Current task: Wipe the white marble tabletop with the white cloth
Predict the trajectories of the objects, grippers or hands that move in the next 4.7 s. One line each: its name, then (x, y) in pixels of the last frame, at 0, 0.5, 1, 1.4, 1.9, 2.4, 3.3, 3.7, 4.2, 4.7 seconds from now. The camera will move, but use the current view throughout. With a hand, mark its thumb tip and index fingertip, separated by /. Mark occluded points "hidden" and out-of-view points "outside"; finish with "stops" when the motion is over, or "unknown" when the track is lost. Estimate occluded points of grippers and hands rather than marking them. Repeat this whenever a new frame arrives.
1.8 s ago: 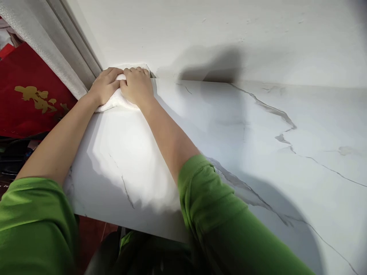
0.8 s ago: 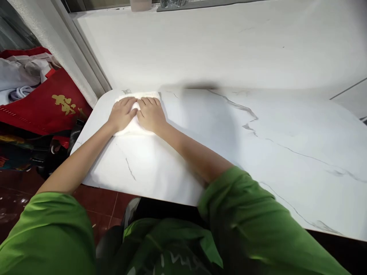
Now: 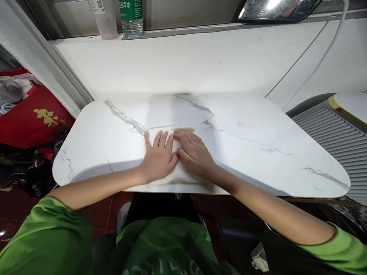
white cloth: (173, 155) (180, 114) (179, 105) (179, 109) (200, 141) (252, 159) (231, 110) (230, 104) (227, 108) (216, 133)
left hand: (176, 152)/(175, 137) (179, 111)/(179, 103) (179, 98)/(179, 93) (180, 106)/(179, 98) (204, 138)/(201, 125) (259, 157)/(252, 138) (235, 104)/(233, 97) (233, 97)/(231, 92) (232, 102)/(229, 95) (217, 130)/(218, 120)
right hand: (180, 148)/(169, 136) (183, 108)/(176, 103) (182, 97)/(175, 94) (184, 103)/(177, 99) (208, 136)/(198, 125) (260, 153)/(244, 136) (238, 104)/(227, 99) (235, 97)/(225, 94) (235, 102)/(226, 96) (222, 130)/(217, 119)

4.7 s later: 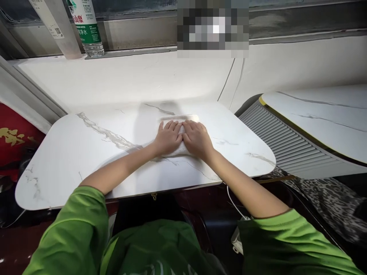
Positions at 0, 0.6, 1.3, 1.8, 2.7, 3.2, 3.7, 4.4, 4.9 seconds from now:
white cloth: (181, 135) (150, 136) (145, 114) (147, 125) (170, 123) (169, 113) (186, 134) (198, 120) (194, 110)
left hand: (180, 133)/(181, 124) (148, 132)/(151, 124) (142, 109)/(147, 105) (143, 122)/(147, 117) (169, 119)/(173, 114) (166, 108)/(170, 104) (186, 130)/(184, 122) (198, 116)/(197, 110) (193, 106)/(193, 102)
right hand: (184, 132)/(181, 124) (153, 130)/(148, 124) (146, 110)/(145, 105) (150, 122)/(148, 115) (174, 120)/(170, 113) (173, 108)/(169, 104) (191, 130)/(184, 122) (202, 118)/(194, 110) (201, 104)/(197, 100)

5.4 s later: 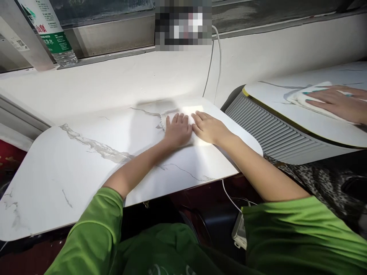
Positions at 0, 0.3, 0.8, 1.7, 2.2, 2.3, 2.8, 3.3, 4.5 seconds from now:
white cloth: (188, 128) (210, 137) (203, 111) (194, 118) (170, 144) (169, 139) (161, 116) (158, 121) (127, 121)
left hand: (188, 125)/(186, 116) (211, 135)/(210, 127) (202, 110)/(204, 106) (194, 118)/(195, 113) (169, 143)/(172, 132) (167, 137)/(170, 127) (158, 111)/(163, 105) (156, 118)/(158, 111) (123, 118)/(128, 114)
right hand: (191, 125)/(191, 114) (215, 133)/(214, 122) (208, 107)/(205, 101) (199, 117)/(197, 109) (174, 140)/(168, 128) (172, 135)/(166, 123) (163, 109)/(158, 104) (160, 117)/(156, 110) (129, 117)/(126, 114)

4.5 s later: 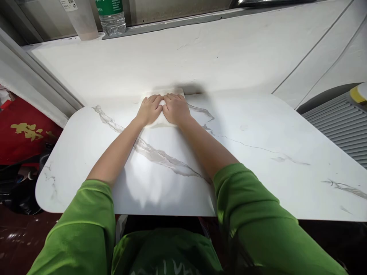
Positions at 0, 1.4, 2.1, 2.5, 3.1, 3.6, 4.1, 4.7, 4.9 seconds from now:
white cloth: (162, 108) (128, 114) (117, 138) (98, 149) (104, 116) (109, 130) (131, 152) (144, 115) (146, 120)
left hand: (159, 105)/(165, 100) (124, 108)/(130, 106) (113, 134)/(118, 129) (92, 145)/(99, 138) (99, 113)/(104, 109) (104, 129)/(109, 122) (127, 149)/(132, 140) (139, 110)/(145, 106) (140, 114)/(147, 110)
right hand: (165, 104)/(162, 100) (130, 111)/(129, 104) (117, 136)/(117, 125) (96, 147)/(96, 135) (102, 114)/(101, 109) (110, 129)/(107, 123) (135, 149)/(132, 138) (147, 111)/(143, 104) (149, 115)/(145, 108)

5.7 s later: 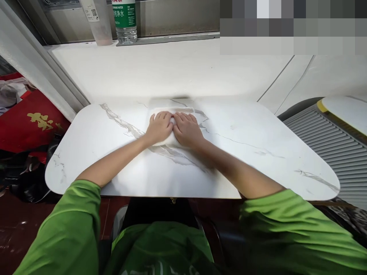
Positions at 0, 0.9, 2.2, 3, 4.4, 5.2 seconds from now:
white cloth: (172, 127) (186, 130) (210, 138) (215, 112) (168, 137) (167, 118)
left hand: (169, 123)/(173, 118) (188, 126)/(185, 117) (215, 136)/(210, 126) (219, 108)/(219, 102) (166, 130)/(169, 124) (163, 116)/(167, 110)
right hand: (175, 124)/(172, 116) (192, 127)/(182, 118) (218, 137)/(207, 128) (223, 109)/(216, 103) (171, 131)/(166, 128) (167, 116)/(165, 109)

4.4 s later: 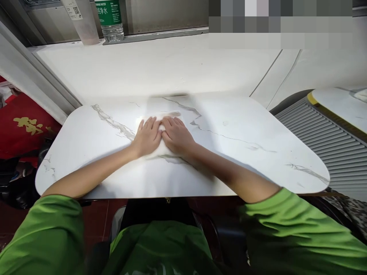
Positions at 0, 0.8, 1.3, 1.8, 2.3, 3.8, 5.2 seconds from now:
white cloth: (161, 136) (159, 116) (144, 153) (142, 115) (142, 110) (124, 110) (87, 127)
left hand: (159, 129)/(162, 123) (156, 114)/(160, 109) (141, 152)/(148, 143) (139, 112)/(144, 107) (138, 108)/(143, 104) (119, 107)/(125, 102) (84, 127)/(89, 120)
right hand: (164, 130)/(158, 127) (159, 115)/(157, 108) (146, 151)/(143, 138) (144, 112)/(143, 106) (144, 108)/(141, 103) (124, 106)/(123, 103) (85, 127)/(88, 118)

